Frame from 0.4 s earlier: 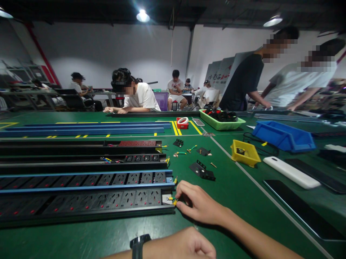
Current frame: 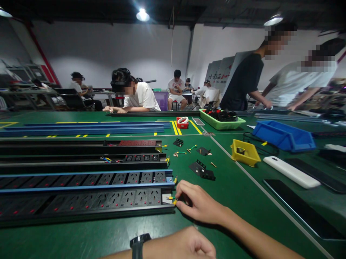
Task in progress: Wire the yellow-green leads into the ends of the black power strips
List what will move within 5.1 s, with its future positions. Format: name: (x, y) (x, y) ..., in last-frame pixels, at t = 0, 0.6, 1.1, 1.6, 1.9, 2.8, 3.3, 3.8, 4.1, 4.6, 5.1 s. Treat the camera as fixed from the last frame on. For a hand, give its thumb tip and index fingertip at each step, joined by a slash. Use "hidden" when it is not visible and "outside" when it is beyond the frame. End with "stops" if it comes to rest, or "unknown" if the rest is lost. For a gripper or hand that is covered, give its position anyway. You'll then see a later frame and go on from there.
small brass screw: (214, 164) (214, 164) (214, 164) (214, 164) (214, 164) (214, 164) (214, 164) hidden hidden hidden (188, 175)
right hand: (180, 204)/(178, 201) (180, 204)/(178, 201) (180, 203)/(178, 201) (180, 203)/(178, 201) (180, 204)/(178, 201) (180, 204)/(178, 202) (181, 206)/(177, 202) (199, 168)/(197, 166) (215, 161)/(212, 157) (212, 163)/(207, 161) (188, 174)/(188, 174)

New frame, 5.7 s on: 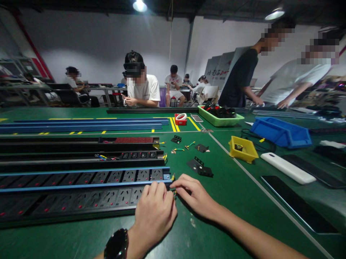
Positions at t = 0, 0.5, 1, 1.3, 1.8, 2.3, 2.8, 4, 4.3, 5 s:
right hand: (176, 187)/(171, 189) (178, 193)/(172, 194) (177, 191)/(174, 193) (179, 192)/(176, 195) (178, 190)/(174, 191) stops

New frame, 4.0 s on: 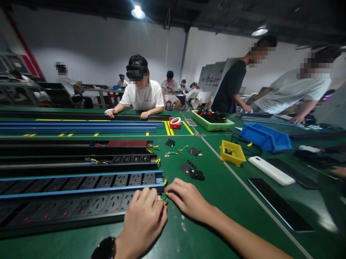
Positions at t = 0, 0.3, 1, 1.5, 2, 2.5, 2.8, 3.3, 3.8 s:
right hand: (170, 194)/(165, 194) (170, 194)/(165, 194) (169, 194)/(165, 195) (171, 196)/(165, 198) (174, 197)/(167, 200) (173, 193)/(165, 193) (170, 195)/(166, 202) (170, 196)/(166, 203) (169, 194)/(165, 198)

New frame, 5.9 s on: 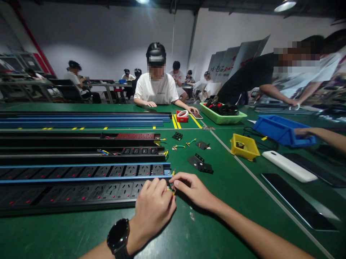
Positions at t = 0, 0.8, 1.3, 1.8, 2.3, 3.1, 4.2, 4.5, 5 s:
small brass screw: (172, 185) (176, 192) stops
left hand: (171, 193)/(169, 199) (171, 193)/(171, 190) (172, 194)/(172, 193) (171, 192)/(169, 194) stops
right hand: (172, 181)/(169, 184) (175, 178)/(173, 191) (181, 168)/(178, 175) (181, 168)/(177, 176) (180, 169)/(177, 178) (180, 169)/(176, 178) (179, 170)/(177, 180) stops

